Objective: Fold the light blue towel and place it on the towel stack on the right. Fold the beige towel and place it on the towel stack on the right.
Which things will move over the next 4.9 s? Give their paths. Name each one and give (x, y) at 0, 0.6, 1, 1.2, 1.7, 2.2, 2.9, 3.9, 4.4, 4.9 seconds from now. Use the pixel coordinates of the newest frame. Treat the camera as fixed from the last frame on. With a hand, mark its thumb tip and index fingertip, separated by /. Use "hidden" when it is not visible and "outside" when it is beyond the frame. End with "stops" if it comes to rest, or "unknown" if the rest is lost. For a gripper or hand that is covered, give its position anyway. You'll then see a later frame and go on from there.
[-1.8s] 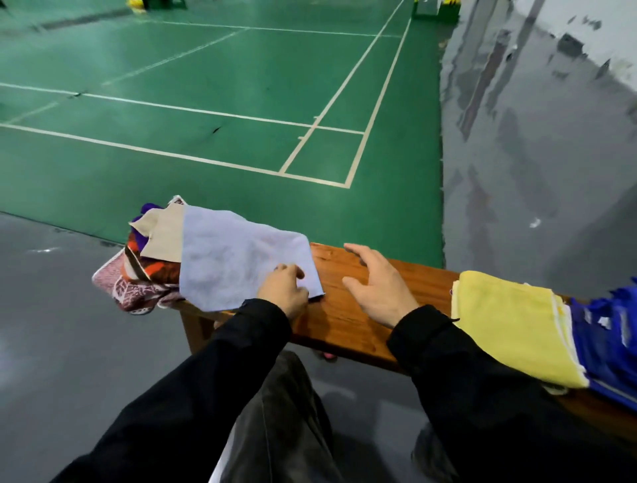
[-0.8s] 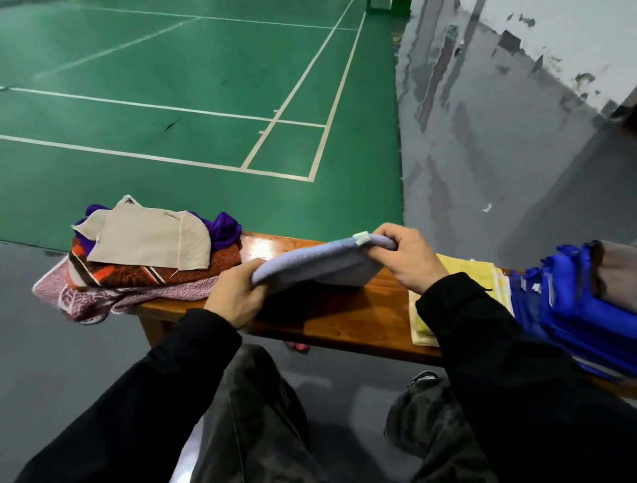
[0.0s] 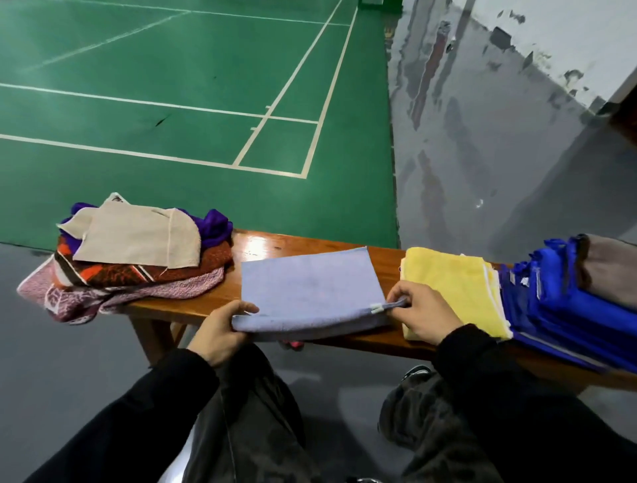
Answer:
light blue towel: (311, 292) (311, 282) (305, 284) (301, 285) (304, 281) (321, 270) (329, 281) (444, 282) (455, 284) (455, 284)
left hand: (252, 338)/(259, 317) (251, 280)/(248, 288) (257, 278)/(246, 285) (265, 285)/(243, 287) (258, 261)/(253, 240) (357, 266)/(350, 247) (330, 292)/(308, 278) (435, 290)/(425, 273) (238, 269)/(228, 258) (192, 245)/(188, 247)
right hand: (391, 313)/(392, 309) (365, 249)/(365, 255) (362, 261)/(369, 248) (347, 268)/(353, 240) (344, 297)/(346, 281) (361, 289)/(366, 276) (347, 289)/(356, 284) (457, 288)/(450, 275) (324, 294)/(315, 278) (308, 296)/(300, 283)

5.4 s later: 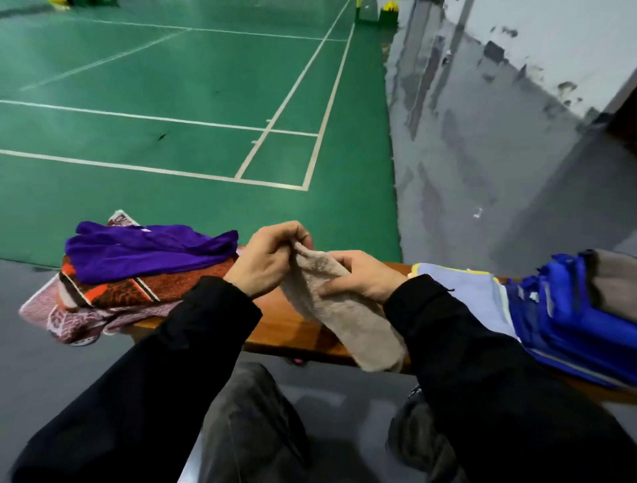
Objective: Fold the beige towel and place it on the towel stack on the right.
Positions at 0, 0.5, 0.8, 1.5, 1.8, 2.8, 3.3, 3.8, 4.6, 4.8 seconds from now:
beige towel: (340, 309) (310, 307) (317, 304) (328, 305) (333, 312) (333, 300) (338, 313) (357, 309) (352, 317) (353, 319)
left hand: (281, 255)/(308, 250) (303, 240)/(335, 234) (273, 225)/(297, 217) (249, 346)/(259, 341) (260, 322)/(258, 321) (287, 309)/(279, 293) (275, 363)/(287, 336) (347, 331)/(341, 312) (335, 303)/(325, 321) (337, 305)/(322, 319)
right hand: (319, 295)/(309, 270) (326, 331)/(322, 301) (343, 300)/(339, 297) (399, 330)/(393, 324) (389, 288)/(389, 290) (330, 312)/(325, 283) (340, 357)/(326, 340) (377, 308)/(369, 318) (379, 309)/(382, 316) (381, 313)/(384, 316)

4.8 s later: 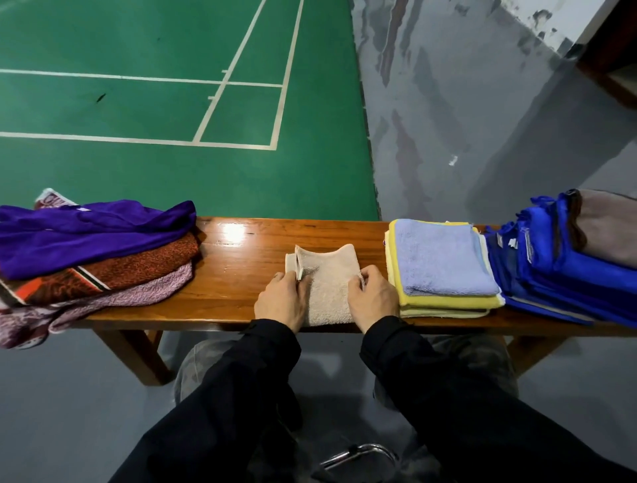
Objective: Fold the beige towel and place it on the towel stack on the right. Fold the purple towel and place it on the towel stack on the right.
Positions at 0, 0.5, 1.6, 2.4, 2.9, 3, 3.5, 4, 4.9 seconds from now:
beige towel: (326, 286) (315, 280) (456, 258) stops
purple towel: (88, 239) (88, 239) (88, 239) (65, 238) (285, 259) (316, 259) (306, 197) (300, 277) (293, 239)
left hand: (308, 274)/(295, 290) (292, 275)/(282, 281) (348, 253)/(343, 237) (166, 200)/(161, 204) (282, 207)/(280, 196) (286, 227)/(282, 214) (197, 154)/(206, 156) (235, 329)/(240, 325) (186, 257)/(192, 264)
right hand: (356, 276)/(359, 279) (338, 274)/(347, 276) (410, 255)/(400, 237) (306, 288)/(294, 270) (288, 216)/(283, 200) (316, 187)/(315, 178) (420, 109)/(417, 91) (394, 269)/(391, 272) (413, 225)/(408, 224)

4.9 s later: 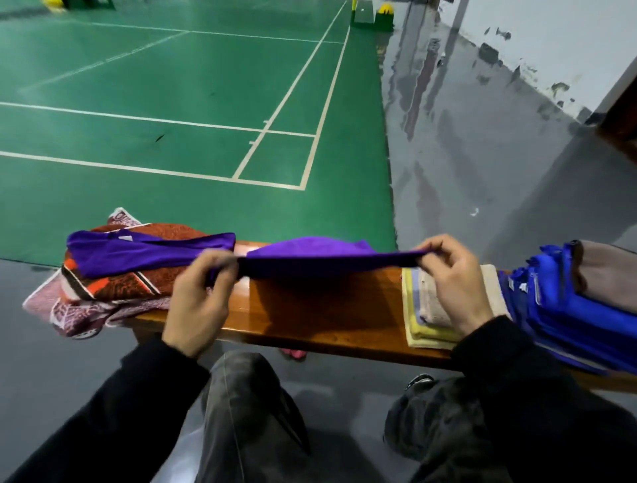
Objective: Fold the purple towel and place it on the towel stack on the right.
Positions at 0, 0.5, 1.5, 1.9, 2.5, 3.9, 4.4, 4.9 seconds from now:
purple towel: (320, 259) (316, 301) (308, 290) (324, 293) (346, 307) (338, 293) (337, 283) (334, 289)
left hand: (238, 264)/(243, 269) (252, 285)/(248, 293) (282, 320)/(269, 307) (268, 347)/(277, 328) (293, 364)/(308, 339) (304, 275)/(301, 283) (300, 267)/(298, 277) (304, 280)/(296, 286)
right hand: (421, 257)/(416, 255) (379, 263)/(379, 264) (337, 274)/(331, 254) (310, 358)/(298, 308) (345, 352)/(335, 340) (369, 288)/(375, 292) (369, 283)/(374, 289) (353, 285)/(360, 291)

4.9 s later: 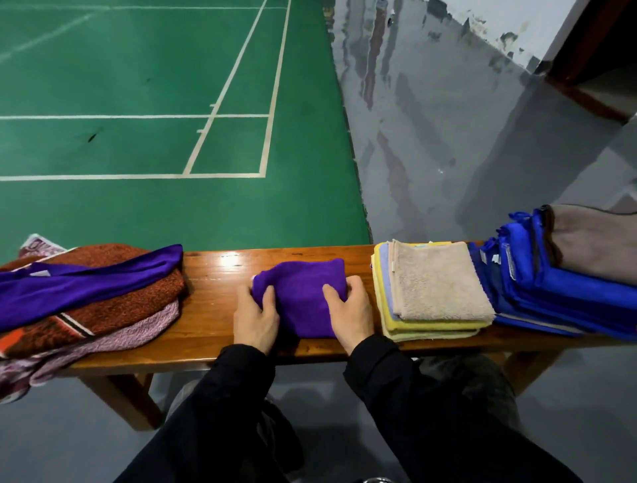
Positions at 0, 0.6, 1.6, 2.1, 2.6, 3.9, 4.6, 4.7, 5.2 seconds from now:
purple towel: (302, 297) (427, 239) (436, 272) (430, 270) (447, 272) stops
purple towel: (80, 284) (80, 284) (80, 284) (80, 284) (86, 279) (297, 295) (278, 314) (290, 297) (274, 270)
left hand: (269, 286)/(261, 295) (378, 255)/(397, 259) (428, 299)/(421, 248) (416, 253)/(403, 234) (170, 294)/(165, 277) (266, 239)/(268, 244) (203, 311)/(188, 310) (196, 283)/(179, 285) (154, 313)/(150, 314)
right hand: (325, 284)/(334, 288) (441, 196)/(462, 173) (440, 294)/(445, 257) (432, 259)/(428, 239) (283, 315)/(272, 301) (309, 241)/(305, 231) (325, 223)/(315, 222) (339, 190)/(329, 188) (385, 238)/(381, 231)

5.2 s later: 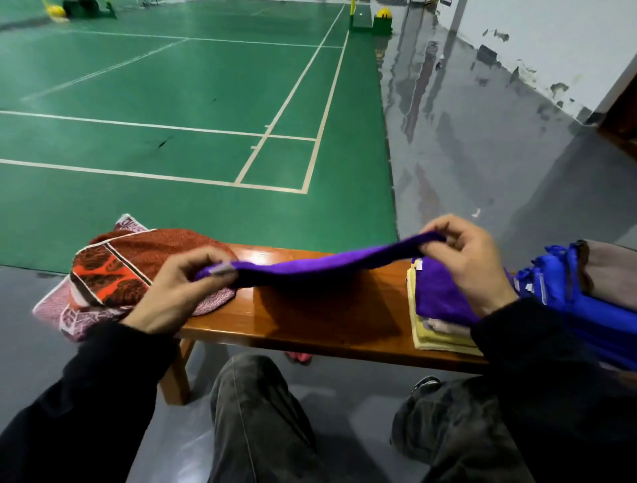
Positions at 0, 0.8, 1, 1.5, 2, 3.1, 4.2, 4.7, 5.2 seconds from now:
purple towel: (320, 267) (312, 290) (312, 287) (317, 289) (308, 303) (325, 246) (315, 292) (318, 287) (450, 268)
left hand: (242, 276)/(237, 277) (250, 272)/(244, 285) (254, 275)/(246, 278) (260, 360)/(276, 325) (301, 309)/(296, 299) (296, 209)/(301, 199) (290, 283)/(278, 288) (285, 283)/(272, 274) (393, 239)/(383, 217)
right hand: (421, 247)/(419, 239) (377, 257)/(375, 256) (372, 259)/(371, 255) (293, 362)/(281, 312) (309, 287)/(306, 284) (365, 194)/(358, 190) (336, 268)/(349, 270) (337, 267)/(346, 266) (466, 251)/(478, 234)

